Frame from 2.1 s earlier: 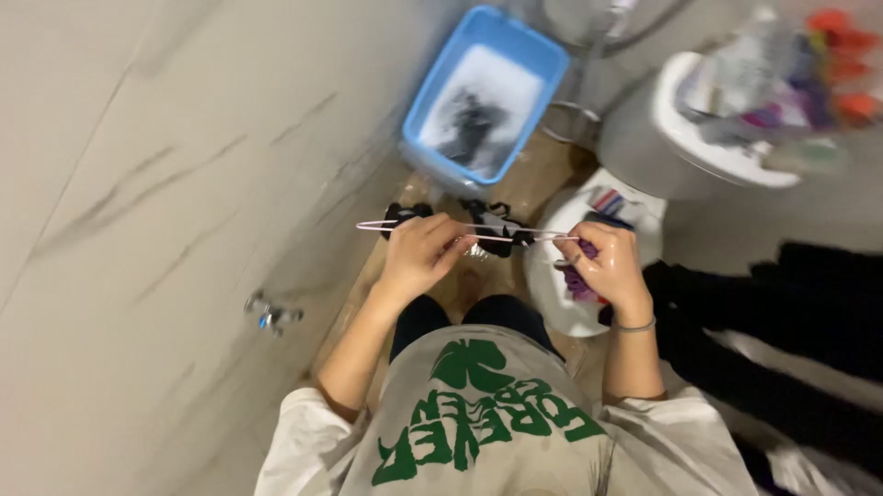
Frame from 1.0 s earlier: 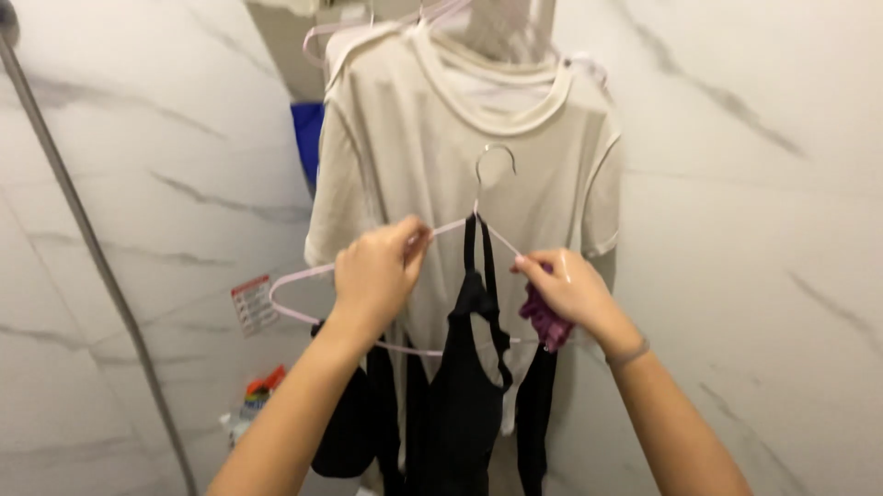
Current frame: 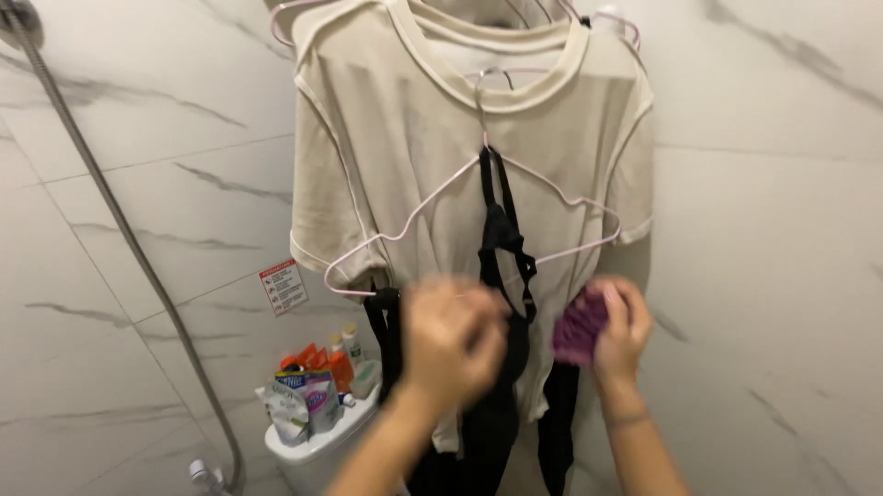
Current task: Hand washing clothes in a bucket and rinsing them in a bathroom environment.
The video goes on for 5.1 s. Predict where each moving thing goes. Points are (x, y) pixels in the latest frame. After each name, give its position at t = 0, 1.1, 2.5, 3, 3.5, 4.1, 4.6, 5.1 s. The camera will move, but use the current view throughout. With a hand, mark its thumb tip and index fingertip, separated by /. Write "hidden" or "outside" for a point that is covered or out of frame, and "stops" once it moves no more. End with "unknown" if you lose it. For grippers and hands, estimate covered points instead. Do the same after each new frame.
purple underwear: (579, 331) outside (617, 446) (601, 452) (546, 289) (562, 278) (594, 271) (562, 368)
left hand: (495, 322)/(493, 309) outside (594, 405)/(598, 384) (609, 386)/(615, 382) (547, 230)/(546, 231) (564, 252)/(537, 247) (589, 277)/(563, 261) (571, 423)/(575, 400)
right hand: (610, 288)/(598, 288) outside (685, 443)/(648, 417) (618, 420)/(608, 406) (565, 363)/(568, 342) (580, 310)/(559, 281) (624, 293)/(600, 257) (578, 380)/(569, 357)

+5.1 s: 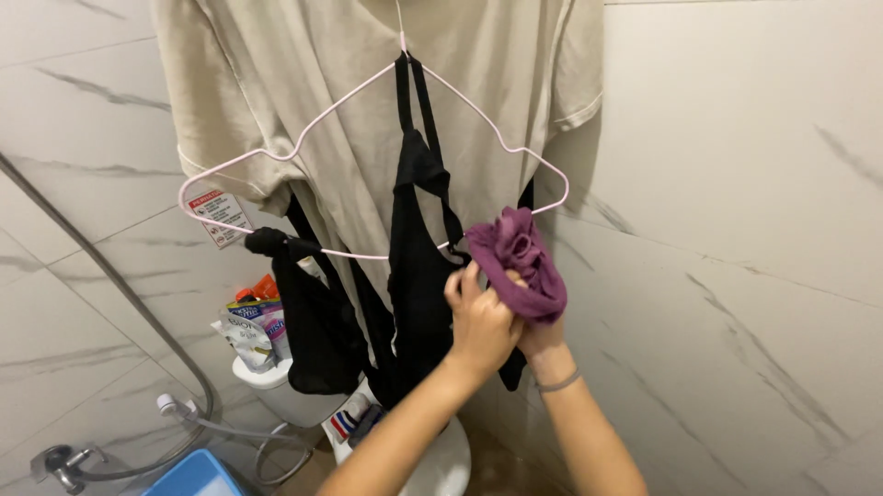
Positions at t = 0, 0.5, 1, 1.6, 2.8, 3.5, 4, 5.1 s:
pink wire hanger: (384, 172) (384, 172) (384, 172) (384, 172) (405, 174) (401, 157) stops
black underwear: (315, 324) (315, 324) (315, 324) (315, 324) (315, 324) (315, 324) (305, 308) (268, 301)
purple underwear: (519, 262) (504, 246) (522, 283) (531, 278) (541, 297) (506, 232) stops
left hand: (524, 307)/(527, 285) (517, 284)/(501, 239) (552, 367)/(551, 361) (515, 347)/(518, 314) (455, 243)/(441, 249) (348, 323)/(322, 298) (361, 349)/(339, 329) (346, 295)/(362, 314)
right hand: (531, 269)/(524, 248) (548, 279)/(548, 263) (522, 259)/(533, 227) (524, 267)/(520, 268) (549, 307)/(543, 312) (512, 335)/(516, 326) (383, 366)/(378, 342) (371, 374)/(363, 365)

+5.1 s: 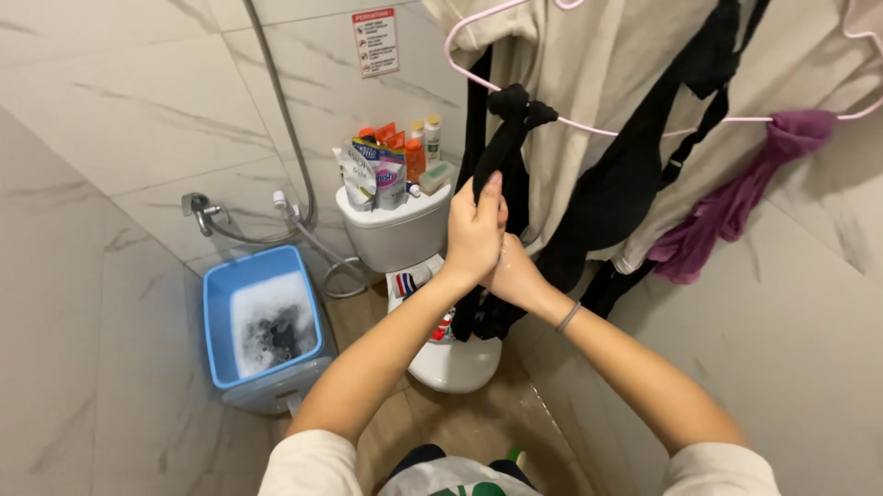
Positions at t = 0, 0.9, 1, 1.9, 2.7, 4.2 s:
black underwear: hidden hidden hidden hidden (288, 321) (241, 335)
left hand: (496, 179)/(500, 206) (387, 307)/(389, 297) (356, 320)/(358, 312) (277, 365)/(281, 363) (268, 354)/(261, 358) (244, 339)/(245, 330)
right hand: (472, 264)/(468, 252) (396, 324)/(391, 320) (375, 323)/(370, 325) (345, 324)/(342, 325) (264, 323)/(269, 305) (215, 329)/(210, 323)

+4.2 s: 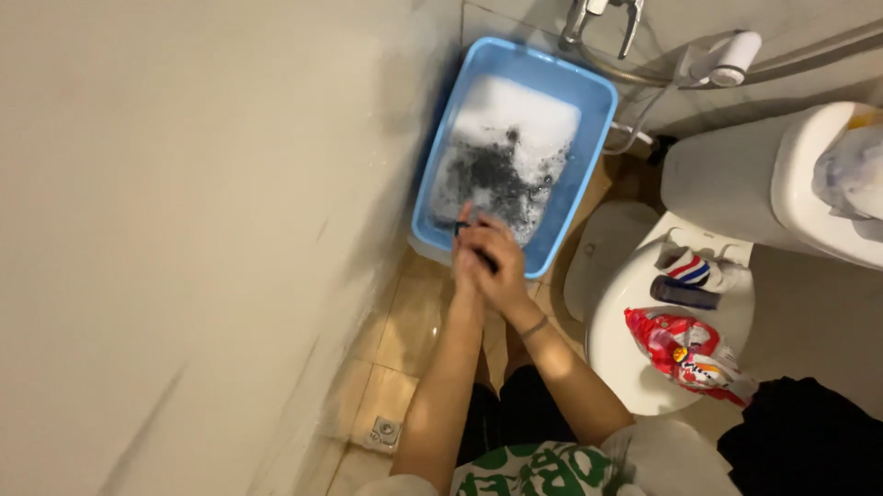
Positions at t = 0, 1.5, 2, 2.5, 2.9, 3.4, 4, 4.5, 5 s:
black underwear: (479, 251) outside (374, 472) (363, 458) (377, 465) (384, 457) (369, 487) outside outside
left hand: (469, 224)/(474, 205) outside (362, 456)/(370, 440) (343, 486)/(362, 463) (373, 458)/(382, 439) (349, 455)/(353, 448) (356, 455)/(363, 458) outside/(333, 494) (365, 477)/(380, 470)
right hand: (466, 255)/(464, 239) outside (350, 484)/(343, 473) (359, 447)/(355, 438) (357, 490)/(357, 474) (373, 434)/(369, 446) (352, 479)/(356, 484) outside outside

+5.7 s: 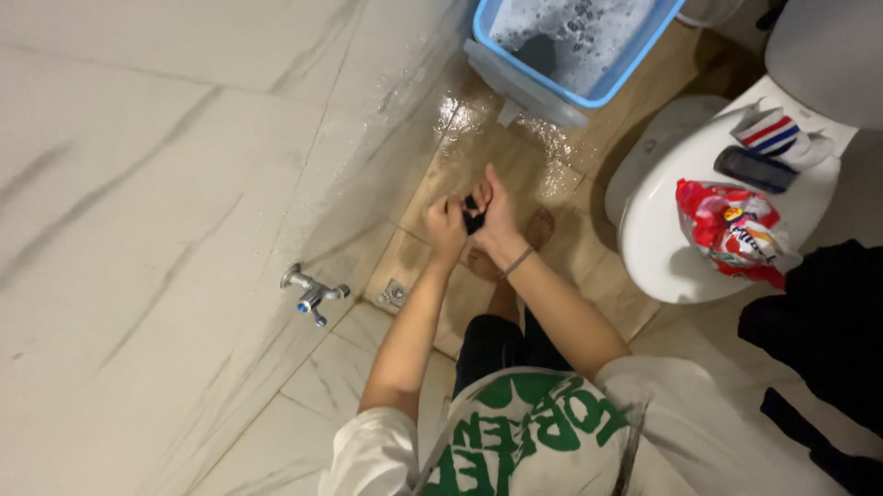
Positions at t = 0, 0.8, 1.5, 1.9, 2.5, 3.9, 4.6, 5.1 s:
black underwear: (472, 216) (689, 210) outside outside outside hidden hidden outside
left hand: (454, 198)/(463, 209) (623, 95)/(642, 101) outside outside outside unknown
right hand: (493, 167)/(492, 199) (766, 240)/(780, 213) outside outside outside outside unknown

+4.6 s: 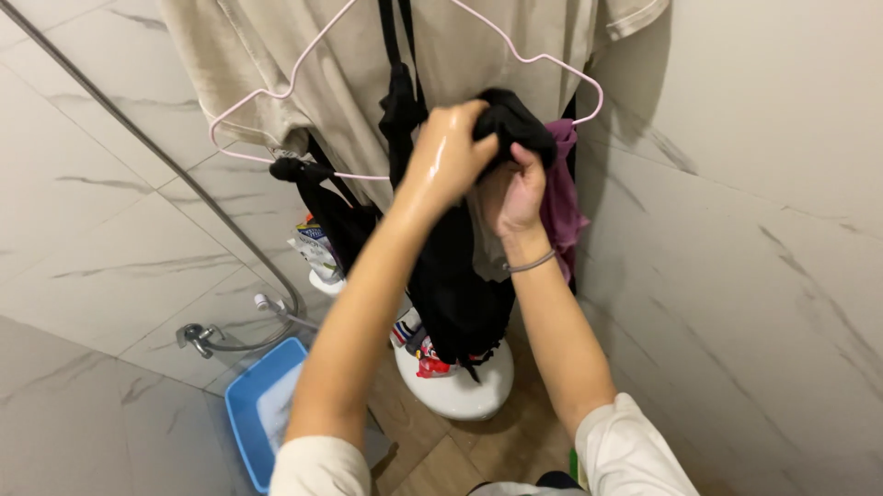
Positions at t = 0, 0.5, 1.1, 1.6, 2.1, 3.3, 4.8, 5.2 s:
pink wire hanger: (403, 96) (403, 96) (403, 96) (403, 96) (430, 120) (407, 126) (425, 122) (436, 106)
black bra: (448, 269) (448, 269) (448, 269) (448, 269) (418, 257) (403, 276) (421, 291) (430, 287)
black underwear: (513, 131) (472, 214) (497, 222) (502, 215) (519, 210) (497, 250) (500, 248) (504, 214)
left hand: (497, 149)/(491, 123) (486, 252)/(473, 248) (516, 294)/(512, 290) (503, 266)/(496, 244) (423, 212)/(420, 201) (422, 206)/(399, 212) (445, 199)/(427, 211) (456, 179)/(444, 187)
right hand: (514, 150)/(491, 122) (515, 235)/(481, 210) (491, 186)/(494, 195) (536, 225)/(500, 201) (514, 223)/(514, 203) (520, 321)/(526, 293) (509, 241)/(506, 234) (513, 181)/(537, 149)

